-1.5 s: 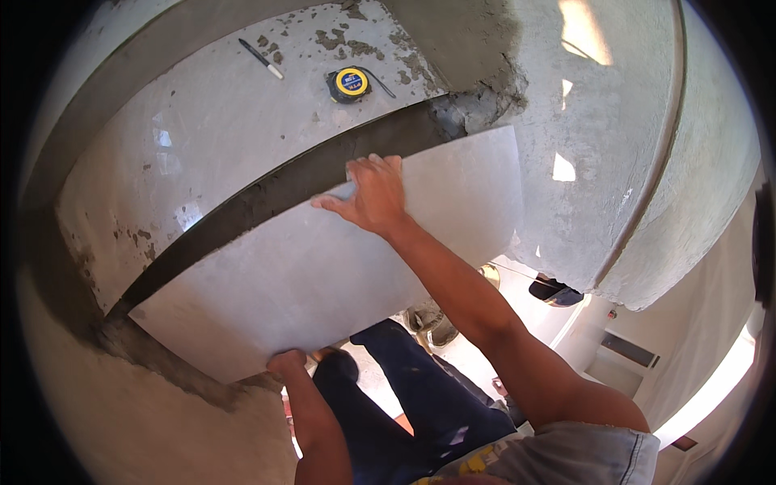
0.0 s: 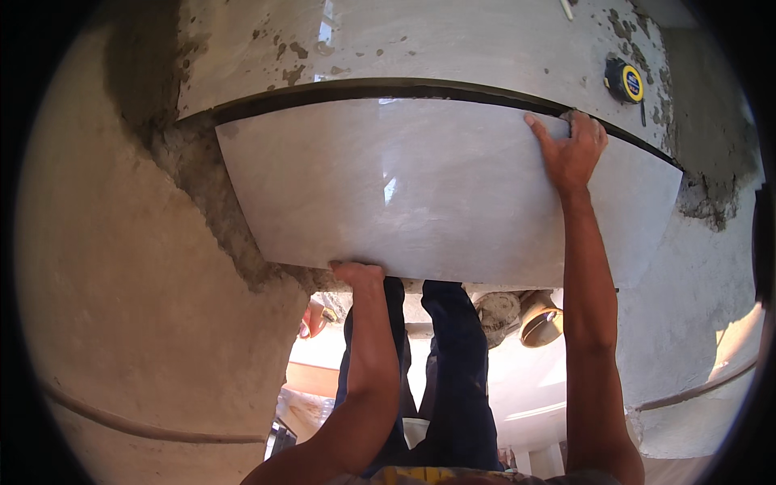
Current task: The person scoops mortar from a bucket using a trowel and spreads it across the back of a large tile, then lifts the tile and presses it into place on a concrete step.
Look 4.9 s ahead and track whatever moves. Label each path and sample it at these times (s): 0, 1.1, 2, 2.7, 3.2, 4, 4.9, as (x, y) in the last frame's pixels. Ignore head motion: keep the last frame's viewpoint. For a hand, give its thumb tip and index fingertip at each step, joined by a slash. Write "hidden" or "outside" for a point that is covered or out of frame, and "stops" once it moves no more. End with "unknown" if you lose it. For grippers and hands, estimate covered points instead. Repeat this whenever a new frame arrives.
large grey tile: (436, 182) (410, 183) (418, 176) (410, 168) (416, 170) (477, 180) (470, 179)
left hand: (330, 254)/(343, 237) (335, 263)/(360, 253) (332, 259)/(349, 243) (327, 252)/(349, 236) (326, 244)/(346, 228) (326, 235)/(342, 223) (319, 229)/(332, 222)
right hand: (531, 121)/(571, 115) (542, 115)/(578, 108) (547, 117)/(576, 116) (565, 108)/(589, 113) (559, 106)/(585, 109) (538, 103)/(561, 107) (532, 101)/(552, 104)

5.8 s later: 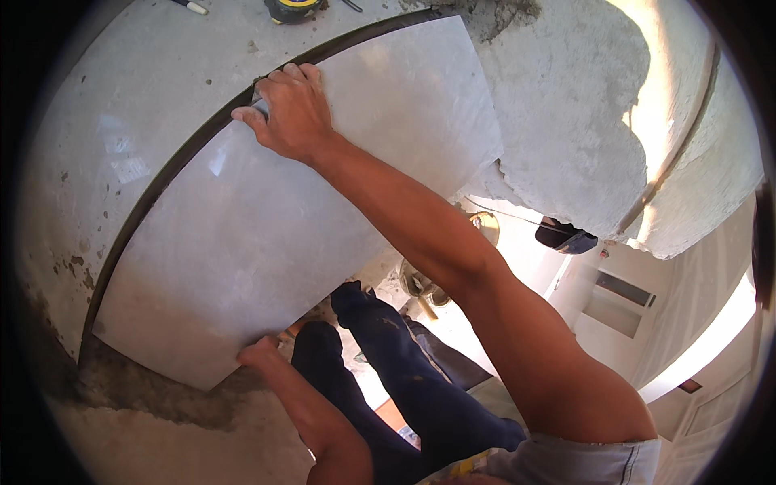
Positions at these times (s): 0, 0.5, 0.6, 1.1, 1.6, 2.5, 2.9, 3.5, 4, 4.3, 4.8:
large grey tile: (279, 206) (296, 220) (295, 229) (275, 246) (284, 247) (302, 321) (299, 377) hidden hidden hidden hidden
left hand: (235, 348)/(240, 334) (236, 354)/(245, 336) (235, 353)/(243, 330) (245, 361)/(248, 333) (256, 371)/(261, 342) (284, 403)/(305, 369) (264, 446)/(288, 400) unknown
right hand: (237, 116)/(263, 99) (242, 146)/(281, 112) (249, 145)/(289, 107) (269, 127)/(314, 87) (260, 126)/(319, 75) (510, 39)/(573, 21) unknown

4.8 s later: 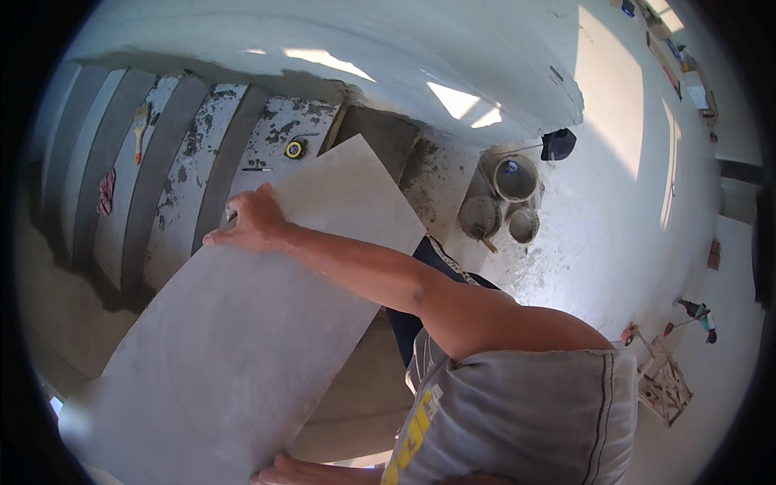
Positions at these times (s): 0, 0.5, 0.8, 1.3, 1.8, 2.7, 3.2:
large grey tile: (255, 327) (270, 309) (303, 278) (329, 260) (333, 269) (334, 255) (342, 254)
left hand: (249, 464)/(247, 446) (293, 420)/(298, 417) (339, 387)/(337, 376) (362, 350)/(363, 342) (383, 333)/(381, 325) (377, 320)/(373, 312) (377, 313)/(377, 304)
right hand: (213, 242)/(244, 221) (261, 198)/(286, 182) (287, 189)/(306, 176) (309, 184)/(320, 170) (314, 179)/(324, 168) (320, 189)/(319, 173) (326, 195)/(322, 174)

